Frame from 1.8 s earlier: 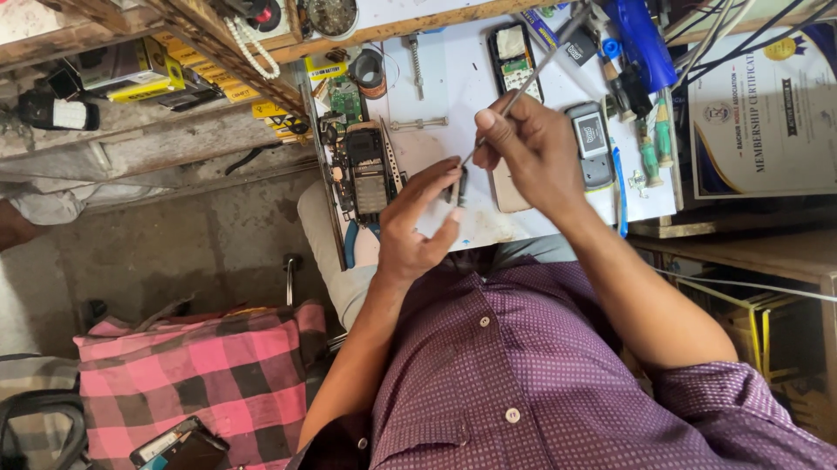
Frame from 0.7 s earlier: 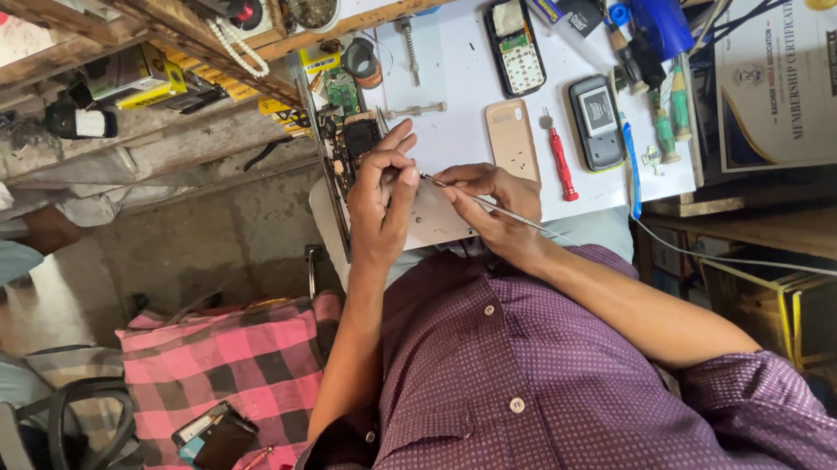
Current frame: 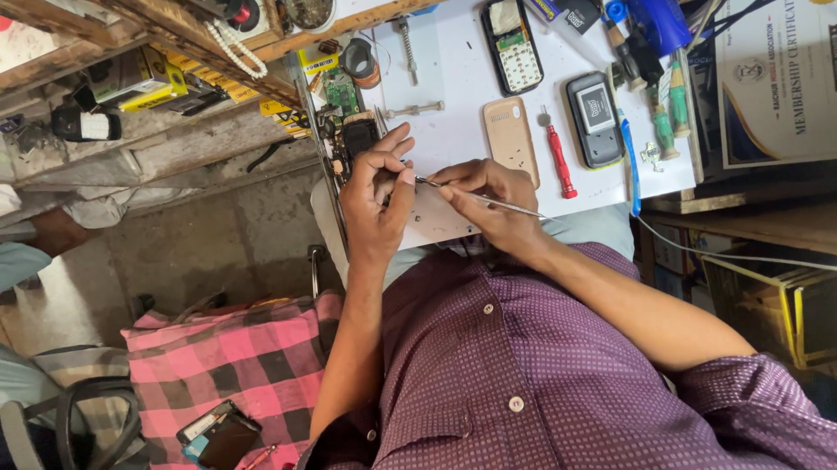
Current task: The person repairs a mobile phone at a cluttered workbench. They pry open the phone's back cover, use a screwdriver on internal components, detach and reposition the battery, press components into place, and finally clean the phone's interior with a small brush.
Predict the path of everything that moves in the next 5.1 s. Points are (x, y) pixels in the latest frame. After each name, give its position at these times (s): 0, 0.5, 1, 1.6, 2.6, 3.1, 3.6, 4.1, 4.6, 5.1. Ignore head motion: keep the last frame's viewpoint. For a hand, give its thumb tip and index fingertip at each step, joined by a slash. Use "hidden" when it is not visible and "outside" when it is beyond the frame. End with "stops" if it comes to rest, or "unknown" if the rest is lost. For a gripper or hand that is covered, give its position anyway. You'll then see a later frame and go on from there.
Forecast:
thin metal pry tool: (487, 200) (482, 205) (485, 208) (500, 224) (478, 172) (490, 174) (497, 173) (504, 173) (484, 166) (478, 162)
small phone board with display and metal shield: (400, 178) (398, 175) (399, 175) (399, 175) (427, 186) (435, 194) (441, 192) (447, 194) (462, 202) (459, 203)
left hand: (408, 169)/(401, 167) (406, 165)/(394, 167) (406, 168)/(393, 172) (413, 170)/(397, 170) (458, 208)/(417, 130) (450, 219)/(424, 161) (447, 215)/(426, 167) (452, 215)/(432, 172) (459, 220)/(464, 176) (456, 219)/(460, 175)
right hand: (443, 196)/(454, 194) (446, 196)/(459, 196) (459, 204)/(466, 200) (467, 213)/(474, 204) (445, 211)/(424, 156) (454, 214)/(433, 165) (458, 213)/(444, 166) (464, 218)/(452, 166) (469, 188)/(444, 140) (464, 182)/(441, 142)

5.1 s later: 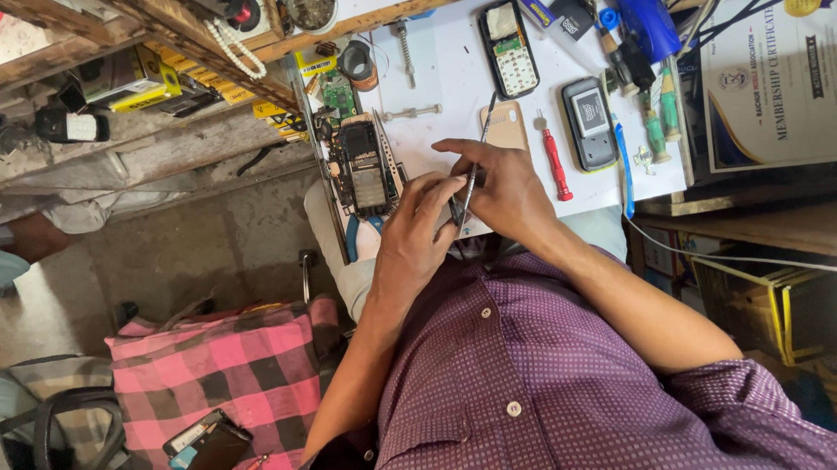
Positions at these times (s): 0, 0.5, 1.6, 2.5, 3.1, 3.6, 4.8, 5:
thin metal pry tool: (475, 166) (490, 164) (510, 156) (514, 145) (555, 120) (552, 101) (551, 122) (554, 120)
small phone board with display and metal shield: (456, 206) (441, 198) (431, 161) (451, 109) (466, 130) (475, 142) (479, 158) (476, 157)
left hand: (452, 223)/(458, 179) (452, 216)/(426, 173) (422, 171)/(402, 116) (454, 131)/(453, 106) (467, 153)/(468, 127) (473, 160)/(472, 127) (490, 160)/(480, 145) (487, 157)/(476, 144)
right hand: (461, 186)/(438, 146) (459, 181)/(448, 154) (469, 179)/(467, 148) (471, 152)/(471, 123) (508, 121)/(509, 99) (505, 107)/(508, 99) (515, 102)/(515, 102) (521, 104)/(509, 95)

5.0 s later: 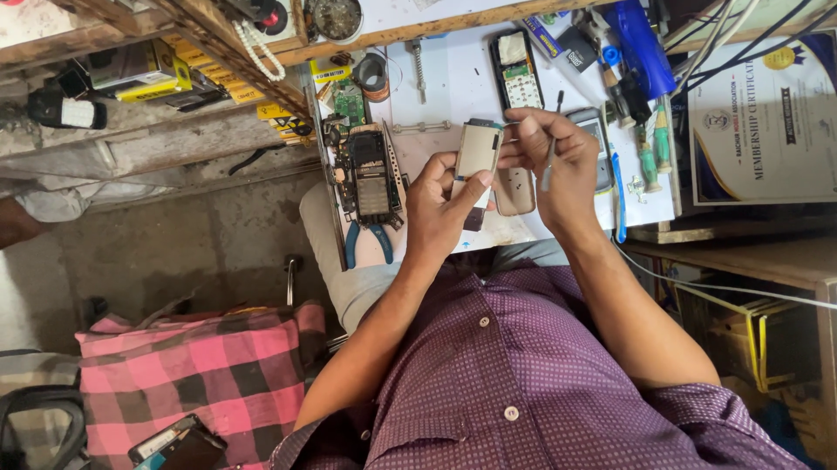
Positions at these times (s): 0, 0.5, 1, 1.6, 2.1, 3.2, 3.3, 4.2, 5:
thin metal pry tool: (552, 144) (547, 146) (549, 144) (566, 129) (608, 149) (555, 171) (553, 171) (539, 184) (542, 194)
small phone board with display and metal shield: (476, 174) (477, 177) (479, 178) (472, 170) (453, 159) stops
left hand: (487, 174)/(476, 161) (490, 179)/(479, 163) (491, 178)/(482, 164) (480, 183)/(474, 157) (460, 171)/(455, 147) (454, 161)/(458, 142) (450, 160)/(458, 142) (444, 160)/(460, 143) (448, 162)/(466, 149)
right hand: (522, 126)/(510, 118) (501, 149)/(506, 129) (512, 138)/(510, 130) (543, 122)/(522, 112) (613, 128)/(581, 123) (520, 164)/(520, 157) (520, 165)/(515, 158) (507, 176)/(500, 164) (506, 181)/(499, 169)

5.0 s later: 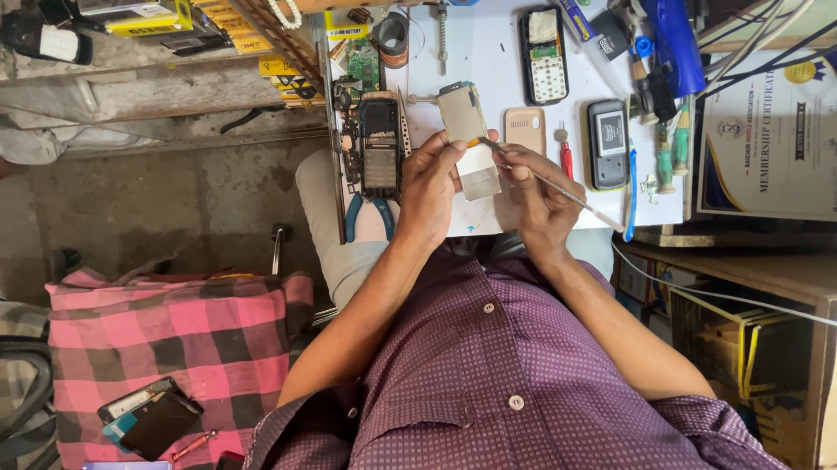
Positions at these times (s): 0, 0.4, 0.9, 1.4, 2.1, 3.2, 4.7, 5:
thin metal pry tool: (552, 184) (555, 175) (565, 172) (553, 176) (537, 197) (549, 160) (504, 165) (504, 163)
small phone board with display and metal shield: (469, 138) (471, 140) (472, 143) (467, 143) (465, 142) (462, 147) (480, 162) (480, 163)
left hand: (459, 142)/(479, 130) (463, 145)/(484, 134) (463, 149)/(484, 139) (474, 150)/(480, 139) (461, 144)/(475, 138) (472, 150)/(475, 144) (483, 168)/(485, 164) (484, 167)/(493, 159)
right hand: (517, 168)/(510, 154) (528, 161)/(519, 151) (535, 158)/(521, 149) (523, 165)/(516, 153) (508, 171)/(502, 159) (545, 156)/(529, 157) (505, 168)/(503, 152) (508, 168)/(505, 148)

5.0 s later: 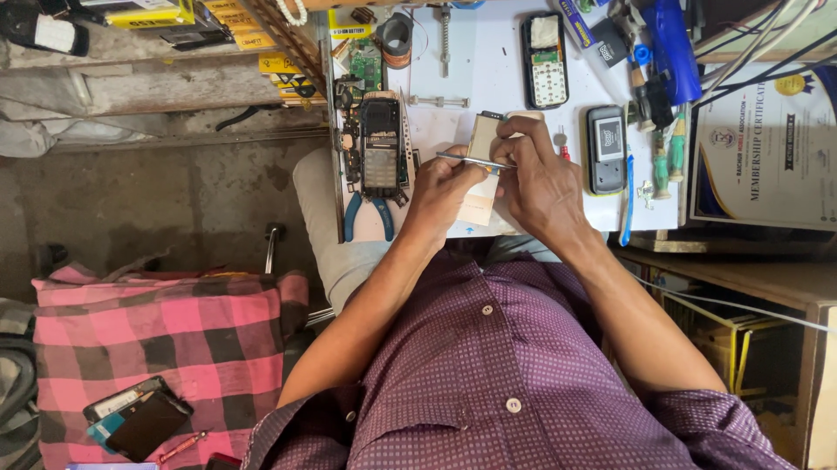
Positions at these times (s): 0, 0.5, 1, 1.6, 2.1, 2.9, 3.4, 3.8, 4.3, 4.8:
thin metal pry tool: (504, 166) (519, 170) (505, 186) (516, 186) (517, 188) (505, 190) (522, 182) (518, 184) stops
left hand: (484, 169)/(492, 162) (483, 172)/(492, 166) (488, 172)/(495, 171) (494, 171)/(500, 172) (490, 168)/(500, 171) (484, 167)/(497, 168) (491, 166)/(501, 166) (490, 159)/(503, 149) (485, 162)/(497, 160) (492, 167)/(498, 138)
right hand: (508, 171)/(505, 151) (508, 181)/(498, 151) (502, 198)/(495, 166) (507, 181)/(509, 153) (507, 195)/(504, 160) (502, 179)/(500, 154) (505, 169)/(511, 152) (504, 195)/(502, 152) (507, 181)/(498, 152) (504, 159)/(509, 150)

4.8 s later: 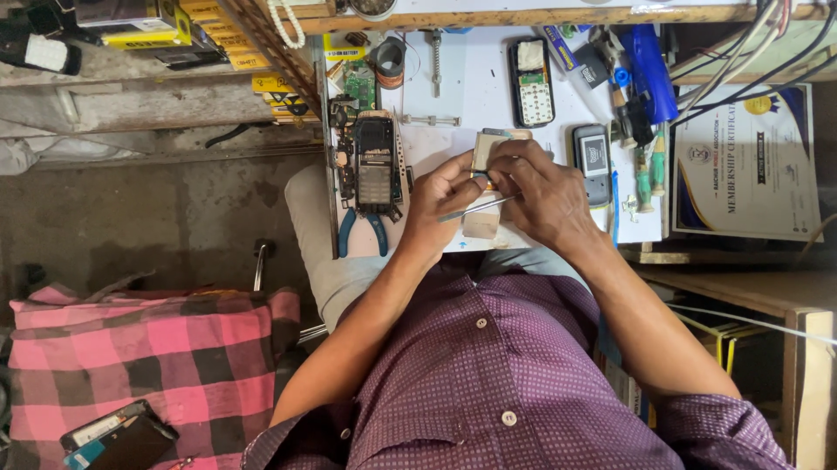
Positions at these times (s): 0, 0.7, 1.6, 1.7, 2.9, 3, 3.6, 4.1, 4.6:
thin metal pry tool: (504, 200) (507, 188) (525, 165) (523, 168) (490, 179) (490, 179) (491, 184) (502, 174) (510, 170)
small phone board with display and metal shield: (487, 180) (483, 178) (467, 163) (465, 160) (471, 171) (470, 171) (474, 175) stops
left hand: (483, 183)/(488, 155) (482, 183)/(482, 151) (459, 160)/(466, 143) (458, 156)/(460, 136) (472, 176)/(454, 116) (471, 173)/(456, 114) (474, 178)/(461, 121) (469, 185)/(462, 127) (464, 177)/(457, 123)
right hand: (494, 176)/(499, 167) (501, 175)/(498, 160) (517, 164)/(508, 143) (514, 169)/(503, 143) (495, 171)/(475, 157) (497, 172)/(476, 157) (488, 162)/(484, 154) (495, 158)/(490, 150) (487, 158)/(482, 143)

